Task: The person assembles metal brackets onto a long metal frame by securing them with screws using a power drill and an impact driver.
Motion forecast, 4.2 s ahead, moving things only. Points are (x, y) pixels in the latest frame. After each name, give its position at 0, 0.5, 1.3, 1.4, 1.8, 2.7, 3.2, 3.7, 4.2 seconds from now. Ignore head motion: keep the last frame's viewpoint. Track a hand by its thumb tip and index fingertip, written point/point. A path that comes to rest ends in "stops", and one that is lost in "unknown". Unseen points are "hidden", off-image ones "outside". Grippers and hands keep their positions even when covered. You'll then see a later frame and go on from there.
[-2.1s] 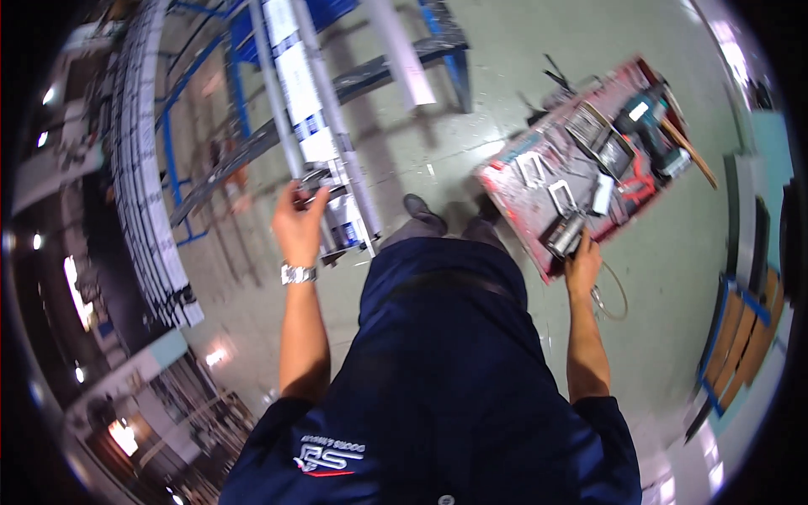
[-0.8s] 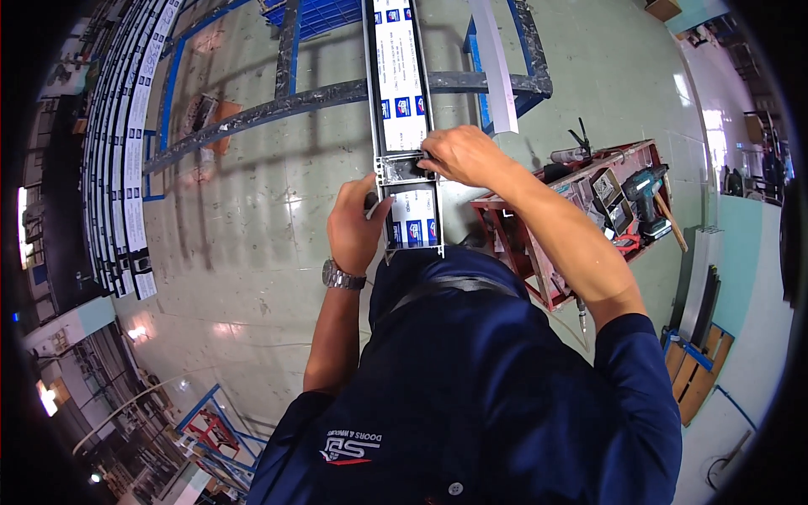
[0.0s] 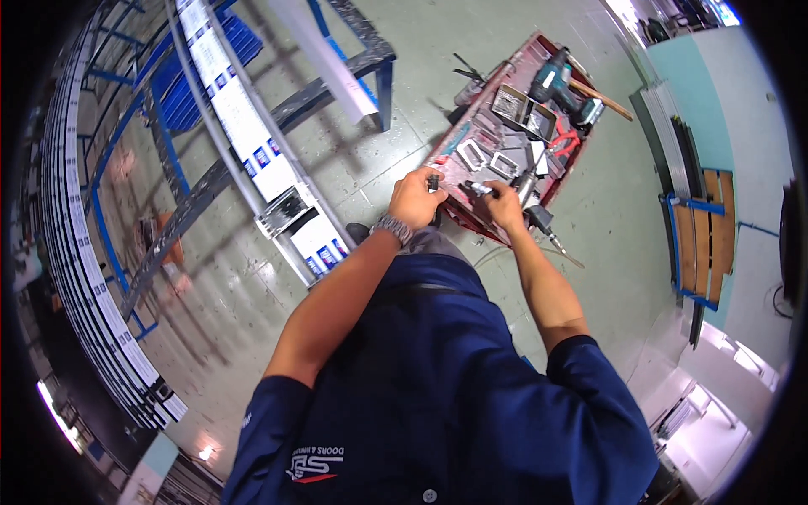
teal cordless drill: (553, 81) (553, 81) (572, 79) (587, 71) (566, 133) (309, 186) (280, 183) (288, 186) (280, 191)
small metal spacer block: (433, 184) (458, 184) (458, 184) (458, 184) (458, 184) hidden hidden hidden hidden
left hand: (443, 194)/(436, 181) (446, 199)/(443, 193) (287, 240)/(255, 213) (288, 233)/(262, 199) (305, 228)/(282, 193) (308, 219)/(283, 208) (312, 220)/(284, 206) (313, 222)/(284, 206) (316, 226)/(283, 207)
right hand: (484, 197)/(485, 185) (544, 138)/(551, 124) (584, 101)/(584, 77) (592, 98)/(599, 76) (560, 156)/(560, 155) (387, 210)/(374, 183) (352, 205)/(344, 176) (357, 188)/(330, 170) (337, 185)/(317, 167)

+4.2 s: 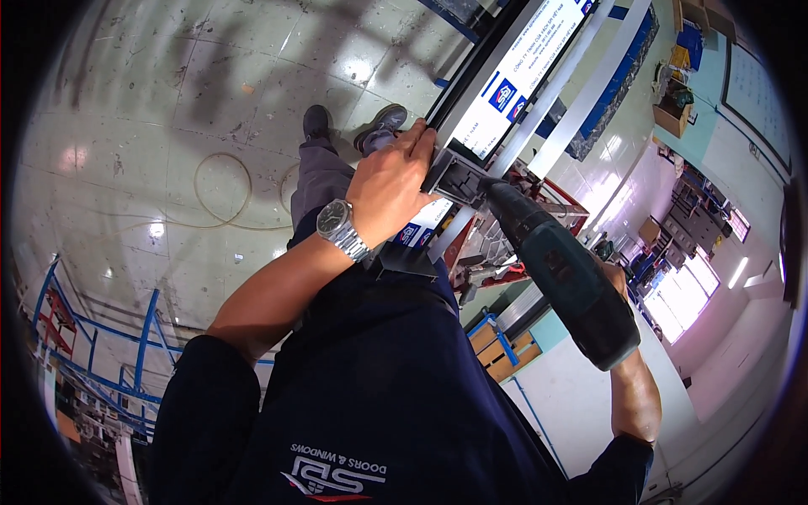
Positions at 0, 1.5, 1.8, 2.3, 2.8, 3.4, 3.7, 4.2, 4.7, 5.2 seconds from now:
teal cordless drill: (566, 275) (572, 276) (574, 270) (590, 262) (590, 263) (568, 283) (567, 279) (565, 280) (581, 294) (559, 277)
right hand: (558, 297)/(560, 258) (562, 287)/(568, 253) (568, 285)/(568, 244) (584, 286)/(588, 249) (582, 286)/(587, 250) (587, 281)/(568, 278) (577, 283)/(564, 275) (568, 293)/(566, 270) (559, 287)/(560, 261) (559, 292)/(565, 266)

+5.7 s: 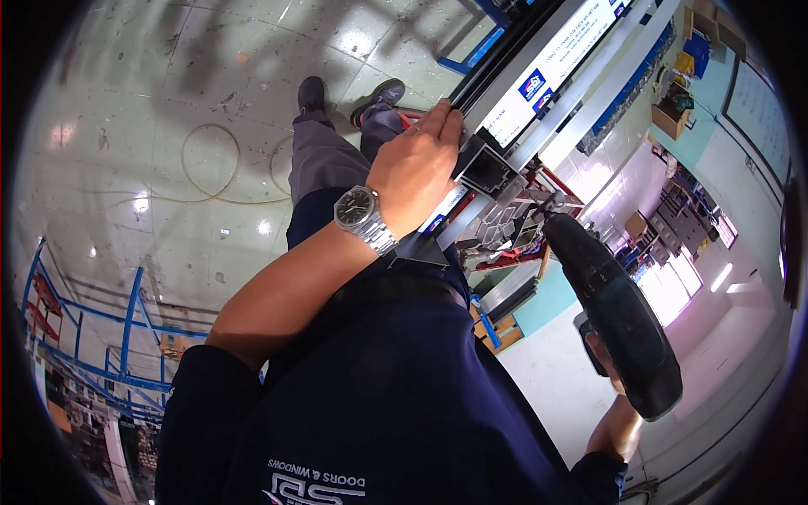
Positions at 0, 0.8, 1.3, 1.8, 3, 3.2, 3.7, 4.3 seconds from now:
teal cordless drill: (615, 318) (580, 332) (546, 348) (558, 342) (561, 304) (563, 303) (563, 302) (555, 299)
right hand: (581, 329)/(595, 305) (551, 363)/(567, 339) (539, 358)/(551, 336) (535, 369)/(546, 344) (540, 323)/(545, 289) (540, 325)/(545, 293) (539, 323)/(545, 294) (544, 312)/(547, 279)

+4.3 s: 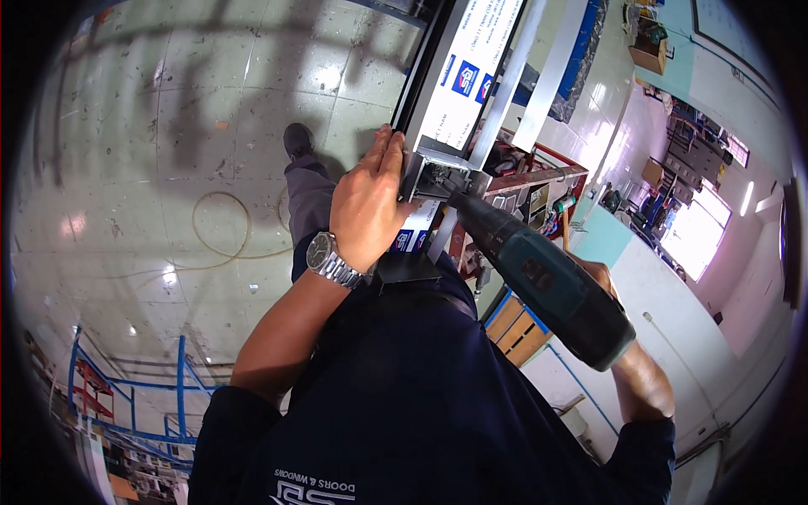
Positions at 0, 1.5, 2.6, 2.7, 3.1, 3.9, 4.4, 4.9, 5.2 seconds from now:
teal cordless drill: (549, 284) (544, 266) (529, 253) (539, 241) (554, 196) (560, 204) stops
grey pneumatic impact driver: hidden (488, 251) (488, 251) (488, 251) (488, 251) (482, 248) (466, 238) (470, 237) (464, 240)
left hand: (411, 198)/(396, 134) (412, 184)/(398, 134) (361, 172)/(336, 102) (399, 187)/(382, 116) (516, 227)/(525, 206) (505, 171)/(500, 167) (505, 171)/(499, 165) (519, 177)/(517, 173) (536, 188)/(531, 182)
right hand: (544, 300)/(540, 265) (535, 287)/(544, 252) (506, 261)/(529, 252) (515, 248)/(539, 242) (535, 202)/(555, 198) (458, 254)/(478, 246) (442, 243)/(467, 235) stops

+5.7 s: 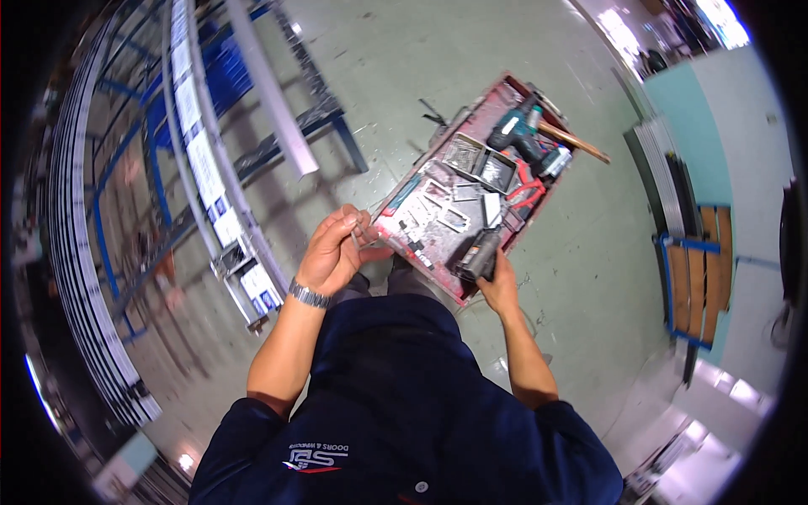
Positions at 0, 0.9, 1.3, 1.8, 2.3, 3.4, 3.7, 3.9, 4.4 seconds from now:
grey pneumatic impact driver: (478, 255) (282, 342) (280, 332) (258, 284) (243, 271) (228, 280) stops
long screw: hidden (246, 288) (257, 282) (265, 259) (281, 257) stops
left hand: (352, 217)/(357, 221) (236, 283)/(244, 279) (251, 276)/(256, 277) (260, 255)/(269, 252) (262, 296)/(272, 298) (255, 303)/(248, 289) stops
right hand: (483, 277)/(497, 247) (349, 338)/(337, 318) (343, 362)/(344, 339) (319, 332)/(314, 310) (289, 303)/(276, 285) (250, 306)/(267, 285) stops

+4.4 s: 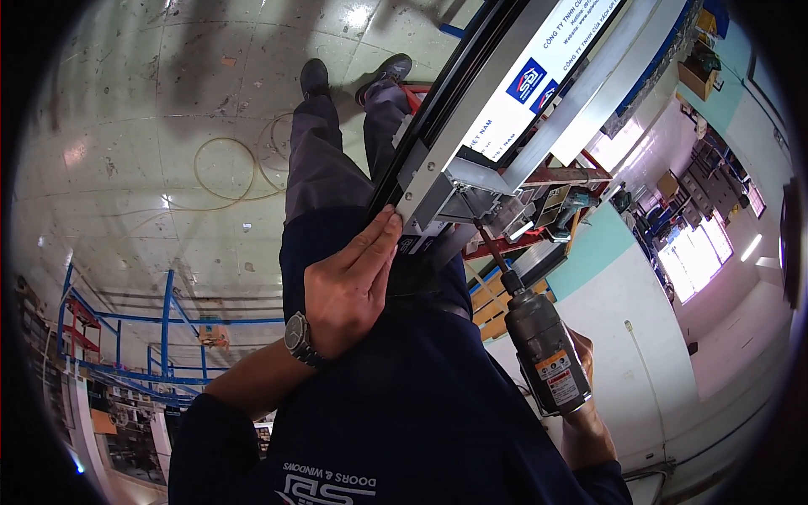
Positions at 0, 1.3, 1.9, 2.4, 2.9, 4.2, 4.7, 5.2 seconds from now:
grey pneumatic impact driver: (547, 351) (548, 344) (549, 313) (544, 360) (504, 354) (574, 312) (591, 296) (601, 288)
long screw: hidden hidden hidden (419, 307) (428, 273) hidden hidden hidden
left hand: (390, 245)/(400, 217) (392, 243)/(400, 215) (349, 277)/(343, 255) (402, 310)/(403, 300) (440, 278)/(451, 285) (458, 260)/(460, 229) (429, 216)/(427, 179) (425, 211)/(429, 180)
right hand: (522, 355)/(527, 327) (522, 356)/(529, 319) (533, 350)/(551, 300) (503, 373)/(527, 351) (471, 362)/(486, 338) (552, 336)/(566, 314) (565, 330)/(583, 294) (582, 324)/(602, 272)

